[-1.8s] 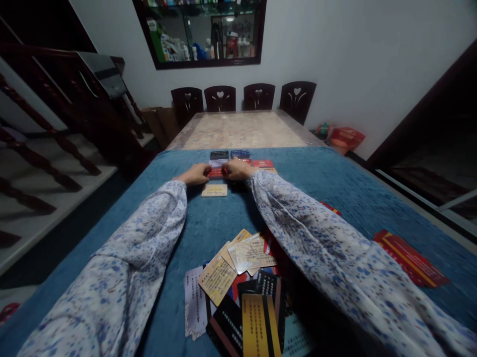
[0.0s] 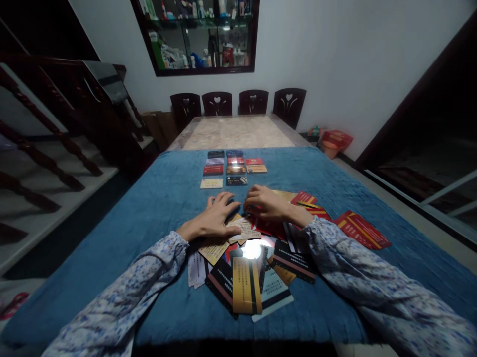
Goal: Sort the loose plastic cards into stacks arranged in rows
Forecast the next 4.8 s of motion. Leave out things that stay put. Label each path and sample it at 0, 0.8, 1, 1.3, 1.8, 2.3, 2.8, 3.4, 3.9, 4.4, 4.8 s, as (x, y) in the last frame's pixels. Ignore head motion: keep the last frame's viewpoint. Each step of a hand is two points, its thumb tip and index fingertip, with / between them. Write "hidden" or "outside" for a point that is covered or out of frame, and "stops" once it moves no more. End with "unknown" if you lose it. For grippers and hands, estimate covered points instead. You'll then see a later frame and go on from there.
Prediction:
beige card with printed text: (245, 229) (235, 226) (235, 224) (235, 221) (236, 219) (235, 219) (236, 216) (238, 209) (237, 203) stops
left hand: (240, 233)/(241, 206) (230, 213)/(236, 208) (229, 214)/(235, 213) (227, 219)/(233, 215) (228, 221)/(232, 214) (228, 221)/(232, 216) (230, 221)/(233, 216) (228, 208)/(233, 208) (224, 204)/(234, 197) stops
right hand: (246, 210)/(244, 213) (240, 236)/(240, 223) (241, 235)/(240, 221) (243, 226)/(240, 218) (244, 226)/(242, 219) (244, 224)/(240, 221) (245, 222)/(242, 222) (248, 206)/(243, 207) (252, 203)/(242, 198) (252, 200)/(242, 194) (252, 201)/(245, 196)

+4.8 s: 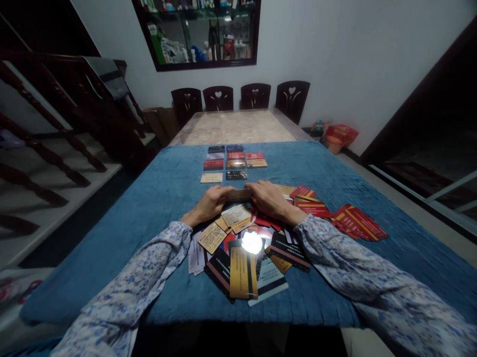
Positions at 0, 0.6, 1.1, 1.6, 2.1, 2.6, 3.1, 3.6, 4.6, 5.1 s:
beige card with printed text: (237, 195) (233, 190) (231, 184) (217, 175) (212, 176) stops
left hand: (224, 199)/(235, 192) (220, 193)/(231, 185) (217, 189)/(223, 179) (208, 183)/(212, 168) (204, 184)/(209, 173) (204, 185)/(208, 177) (203, 185)/(208, 179) (204, 185)/(208, 179) (205, 183)/(210, 179) (212, 180)/(215, 178)
right hand: (252, 194)/(245, 190) (247, 193)/(243, 186) (241, 185)/(238, 180) (229, 179)/(225, 169) (222, 181)/(221, 176) (222, 183)/(222, 180) (222, 181)/(221, 180) (222, 181)/(220, 180) (223, 180)/(222, 176) (253, 174)/(250, 176)

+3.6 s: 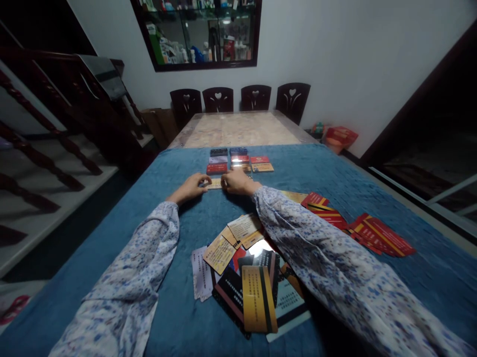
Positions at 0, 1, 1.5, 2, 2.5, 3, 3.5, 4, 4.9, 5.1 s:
left hand: (206, 191)/(211, 184) (207, 189)/(213, 184) (216, 186)/(219, 183) (244, 190)/(247, 194) (278, 211)/(284, 209) (309, 219)/(320, 213) (325, 225)/(327, 218) (314, 223)/(314, 215) (304, 218)/(303, 221) (305, 213)/(308, 216)
right hand: (226, 186)/(224, 185) (227, 185)/(226, 181) (260, 180)/(257, 181) (287, 190)/(283, 194) (298, 199)/(294, 201) (325, 192)/(316, 188) (332, 212)/(319, 204) (324, 222)/(316, 209) (328, 221)/(317, 215) (330, 216)/(318, 213)

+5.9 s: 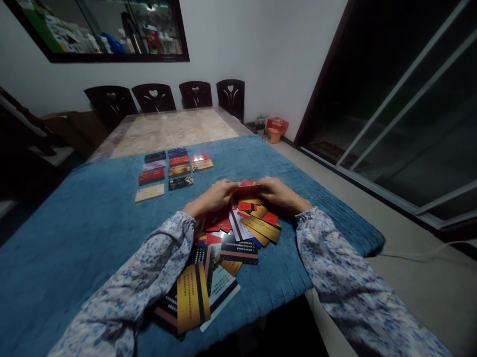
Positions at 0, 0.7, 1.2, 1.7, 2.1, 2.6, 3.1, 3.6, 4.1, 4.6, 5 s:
red card with gold lettering: (247, 189) (249, 182) (243, 187) (241, 189) (238, 188) (239, 185) (241, 180) (227, 176) (196, 160) (179, 156) (176, 158)
left hand: (232, 192)/(239, 196) (235, 191)/(239, 194) (239, 188)/(244, 187) (228, 191)/(234, 188) (225, 192)/(233, 184) (225, 192)/(233, 181) (225, 187)/(233, 178) (217, 187)/(223, 171) (191, 172)/(193, 156) (175, 167)/(179, 155) (172, 167)/(175, 164)
right hand: (259, 193)/(249, 192) (255, 179)/(250, 176) (243, 188)/(242, 187) (252, 186)/(245, 183) (250, 190)/(245, 182) (250, 190)/(244, 179) (250, 185)/(245, 176) (239, 180)/(236, 170) (211, 165)/(207, 156) (195, 162)/(191, 155) (190, 163)/(188, 159)

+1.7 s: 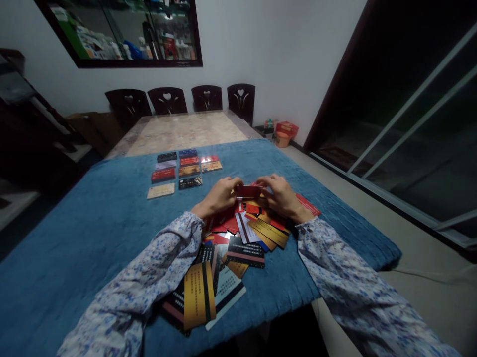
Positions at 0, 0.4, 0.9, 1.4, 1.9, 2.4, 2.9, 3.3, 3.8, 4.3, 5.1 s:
red card with gold lettering: (249, 191) (247, 190) (248, 187) (251, 182) (236, 176) (204, 159) (189, 155) (186, 157) (187, 160) stops
left hand: (236, 193)/(242, 190) (233, 194)/(241, 186) (233, 193)/(241, 183) (233, 189)/(242, 181) (226, 188)/(232, 172) (201, 172)/(204, 157) (185, 167)/(189, 155) (183, 166)/(185, 164) (183, 169)/(185, 165) (183, 169)/(185, 168) (179, 166)/(183, 166)
right hand: (260, 189)/(253, 186) (258, 193)/(253, 185) (258, 193)/(252, 182) (258, 187)/(254, 179) (248, 182)/(245, 172) (220, 166)/(217, 157) (205, 163)/(201, 155) (199, 164)/(198, 159) (200, 166)/(198, 163) (201, 165)/(198, 164) (206, 160)/(202, 155)

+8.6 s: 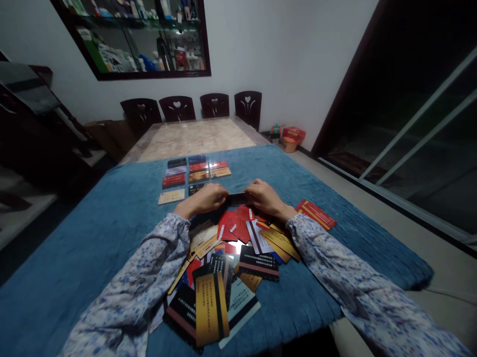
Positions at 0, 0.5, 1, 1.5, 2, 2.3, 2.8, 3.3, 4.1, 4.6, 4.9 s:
black and gold card: (236, 196) (236, 192) (236, 191) (237, 190) (237, 188) (237, 186) (229, 185) (207, 183) (200, 187) stops
left hand: (222, 198)/(225, 204) (222, 195)/(229, 198) (223, 193)/(231, 187) (223, 196)/(230, 187) (222, 194)/(231, 185) (224, 196)/(232, 182) (214, 193)/(222, 179) (196, 193)/(203, 176) (189, 198)/(195, 189) stops
right hand: (244, 195)/(240, 196) (246, 194)/(239, 189) (248, 192)/(243, 186) (250, 192)/(245, 185) (249, 193)/(244, 182) (248, 192)/(244, 180) (239, 189)/(235, 178) (220, 189)/(213, 177) (211, 193)/(207, 187) stops

